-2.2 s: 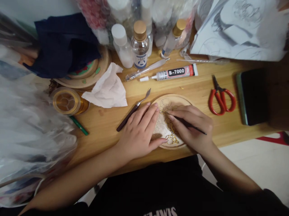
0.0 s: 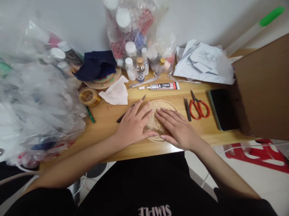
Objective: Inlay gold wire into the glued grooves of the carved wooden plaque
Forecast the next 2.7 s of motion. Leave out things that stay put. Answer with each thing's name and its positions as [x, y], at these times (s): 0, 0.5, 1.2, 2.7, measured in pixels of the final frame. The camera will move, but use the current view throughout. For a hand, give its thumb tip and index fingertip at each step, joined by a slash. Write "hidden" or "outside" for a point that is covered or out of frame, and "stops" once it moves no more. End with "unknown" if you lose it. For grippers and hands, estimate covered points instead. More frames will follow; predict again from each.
red-handled scissors: [198, 106] [198, 106] [209, 105] [173, 96]
right hand: [157, 138]/[154, 115] [156, 139]/[153, 116] [204, 108]/[203, 101] [174, 104]/[172, 97]

